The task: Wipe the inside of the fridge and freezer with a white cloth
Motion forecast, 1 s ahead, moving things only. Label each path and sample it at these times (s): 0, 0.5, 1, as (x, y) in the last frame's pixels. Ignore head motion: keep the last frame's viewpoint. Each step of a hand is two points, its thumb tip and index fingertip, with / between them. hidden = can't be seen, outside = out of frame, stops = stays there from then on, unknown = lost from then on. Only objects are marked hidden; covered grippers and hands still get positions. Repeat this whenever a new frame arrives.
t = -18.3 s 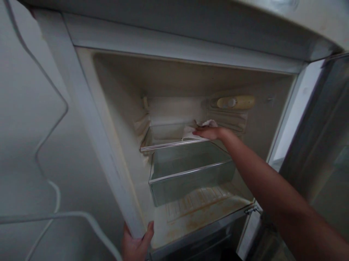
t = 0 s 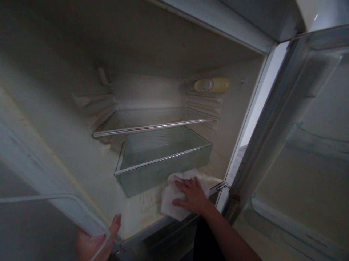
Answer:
white cloth: (183, 194) (197, 183) (201, 187)
right hand: (174, 204)/(176, 181) (196, 184)/(196, 173) (200, 192)/(198, 180)

